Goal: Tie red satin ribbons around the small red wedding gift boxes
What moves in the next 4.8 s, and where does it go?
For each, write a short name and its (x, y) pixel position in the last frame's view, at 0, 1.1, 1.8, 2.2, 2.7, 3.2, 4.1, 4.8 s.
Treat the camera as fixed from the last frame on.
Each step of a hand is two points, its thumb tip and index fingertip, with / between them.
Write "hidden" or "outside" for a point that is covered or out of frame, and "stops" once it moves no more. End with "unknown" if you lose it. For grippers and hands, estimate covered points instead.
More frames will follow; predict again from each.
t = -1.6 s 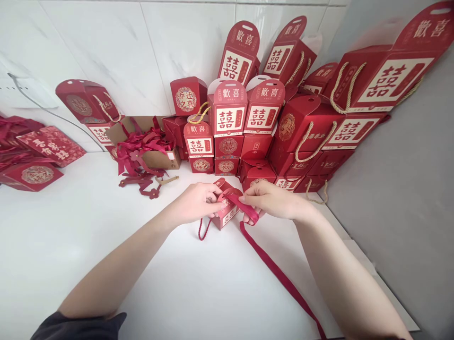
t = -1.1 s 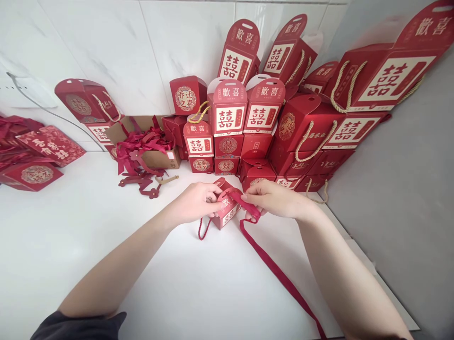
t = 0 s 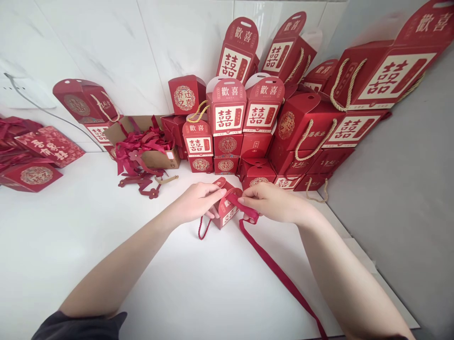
small red gift box with red cord handle: (225, 205) (225, 210) (225, 211) (226, 211) (226, 213) (226, 211) (227, 214) (235, 213)
red satin ribbon: (264, 257) (257, 250) (257, 250) (257, 250) (256, 248) (227, 195) (232, 199) (226, 201)
left hand: (231, 191)/(227, 203) (214, 189)/(215, 191) (212, 194)/(213, 197) (212, 195)/(217, 192) (216, 186)/(212, 193) (186, 177)/(184, 177) (215, 209)/(219, 191) (186, 192)/(181, 206)
right hand: (239, 199)/(254, 215) (222, 186)/(223, 195) (223, 187)/(221, 196) (223, 191)/(222, 198) (221, 192)/(221, 200) (260, 195)/(262, 203) (245, 207)/(248, 205) (267, 165)/(275, 170)

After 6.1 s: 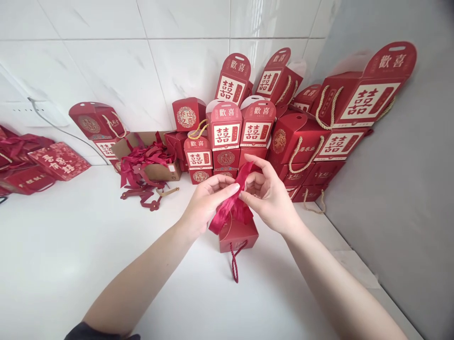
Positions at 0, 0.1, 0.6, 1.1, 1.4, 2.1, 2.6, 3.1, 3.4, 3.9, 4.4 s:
red satin ribbon: (231, 203) (230, 203) (232, 206) (268, 187) (268, 188) (266, 183) (257, 181) (238, 193) (241, 209) (241, 205) (246, 207)
left hand: (239, 185)/(235, 184) (240, 187)/(236, 186) (239, 190)/(236, 186) (236, 231)/(253, 203) (241, 238)/(254, 223) (243, 236)/(253, 226) (241, 228)/(246, 222) (245, 228)/(245, 225) stops
right hand: (239, 193)/(245, 157) (238, 193)/(244, 158) (244, 184)/(249, 191) (292, 165)/(292, 177) (290, 163)/(295, 174) (287, 151)/(292, 162) (277, 144)/(282, 156) (245, 172)/(244, 177) (251, 216)/(243, 213) (239, 210)/(238, 212) (250, 215)/(244, 215)

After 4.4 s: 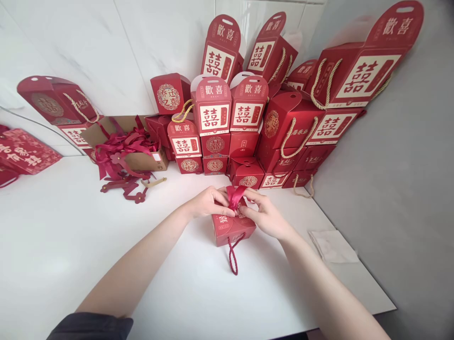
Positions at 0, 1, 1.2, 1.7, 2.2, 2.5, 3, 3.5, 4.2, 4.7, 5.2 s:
small red gift box with red cord handle: (233, 223) (233, 204) (234, 219) (231, 222) (229, 221) (228, 222) (230, 222) (231, 225) (232, 223) stops
red satin ribbon: (236, 196) (234, 207) (222, 215) (216, 218) (230, 216) (230, 217) (236, 221) (241, 222) stops
left hand: (235, 217)/(237, 214) (236, 204)/(235, 213) (234, 211)/(233, 217) (234, 215)/(228, 220) (230, 215)/(234, 216) (229, 215)/(233, 217) (231, 213)/(236, 216) (228, 207)/(232, 209) (229, 211)/(232, 213) (228, 213)/(235, 211) (230, 213)/(236, 211)
right hand: (240, 204)/(233, 204) (217, 221)/(216, 230) (195, 233)/(194, 244) (234, 194)/(234, 201) (238, 225)/(245, 228) (239, 229)/(239, 233) (239, 202)/(236, 195) (239, 206)/(232, 207) (244, 204)/(239, 203) (246, 205)/(238, 197) (244, 206)/(238, 203)

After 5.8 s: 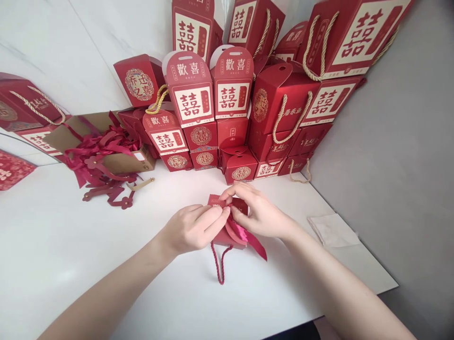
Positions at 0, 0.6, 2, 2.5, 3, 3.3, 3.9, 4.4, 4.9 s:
small red gift box with red cord handle: (228, 225) (229, 225) (228, 223) (229, 223) (227, 223) (224, 228) (225, 229) (224, 230) (221, 232)
red satin ribbon: (238, 227) (239, 227) (235, 206) (232, 204) (229, 209) (225, 218) (222, 221) stops
left hand: (222, 213)/(229, 211) (222, 216)/(231, 215) (221, 213)/(229, 209) (226, 212)/(222, 210) (218, 218)/(200, 225) (212, 233)/(197, 233) (221, 241)/(221, 220) (216, 224)/(204, 227) (210, 228)/(195, 231)
right hand: (238, 209)/(225, 202) (240, 201)/(235, 185) (243, 206)/(239, 202) (244, 199)/(246, 203) (262, 197)/(265, 210) (249, 224)/(248, 217) (238, 219)/(230, 220) (240, 204)/(244, 208) (242, 221)/(242, 212)

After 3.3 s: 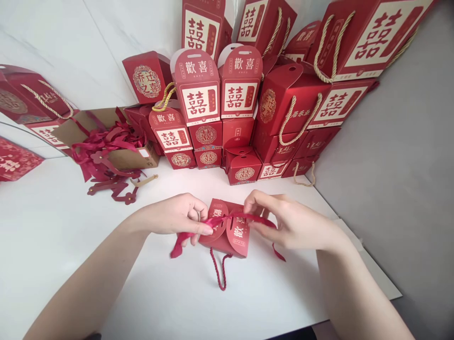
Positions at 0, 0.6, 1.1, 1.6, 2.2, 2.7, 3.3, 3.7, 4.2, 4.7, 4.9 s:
red satin ribbon: (228, 218) (225, 221) (225, 223) (225, 222) (223, 226) (224, 220) (223, 216) stops
left hand: (214, 232)/(199, 232) (223, 240)/(223, 220) (218, 223)/(206, 226) (212, 227)/(197, 229) (199, 240)/(199, 239) (217, 224)/(217, 226) (223, 217)/(225, 216) (225, 227)/(225, 219) (226, 222)/(222, 221) (224, 224)/(209, 214) (223, 226)/(209, 215)
right hand: (252, 225)/(251, 218) (241, 219)/(232, 220) (244, 204)/(247, 209) (245, 222)/(245, 213) (246, 224)/(249, 220) (243, 224)/(250, 220) (247, 223)/(254, 228) (231, 215)/(218, 216) (226, 213)/(226, 210) (227, 213)/(228, 212) (225, 218)/(223, 211)

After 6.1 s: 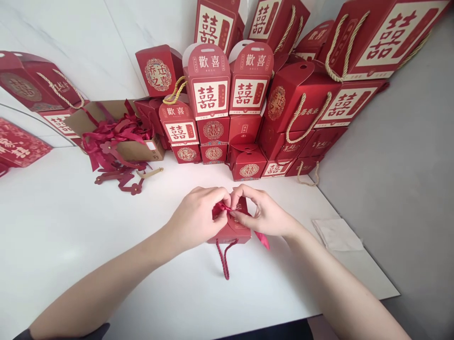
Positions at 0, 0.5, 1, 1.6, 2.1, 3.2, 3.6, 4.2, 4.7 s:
red satin ribbon: (227, 209) (240, 216) (232, 212) (235, 213) (232, 208) (226, 209) stops
left hand: (222, 210)/(228, 210) (229, 212)/(228, 222) (224, 208)/(226, 212) (225, 210)/(226, 217) (223, 206)/(225, 208) (211, 207)/(202, 212) (211, 210)/(218, 207) (203, 203)/(220, 209) (205, 200)/(219, 208)
right hand: (236, 213)/(235, 210) (233, 207)/(232, 212) (236, 208)/(232, 211) (236, 205)/(233, 210) (236, 203)/(236, 209) (252, 201)/(255, 206) (244, 201)/(243, 202) (242, 201)/(243, 207) (243, 200)/(244, 207)

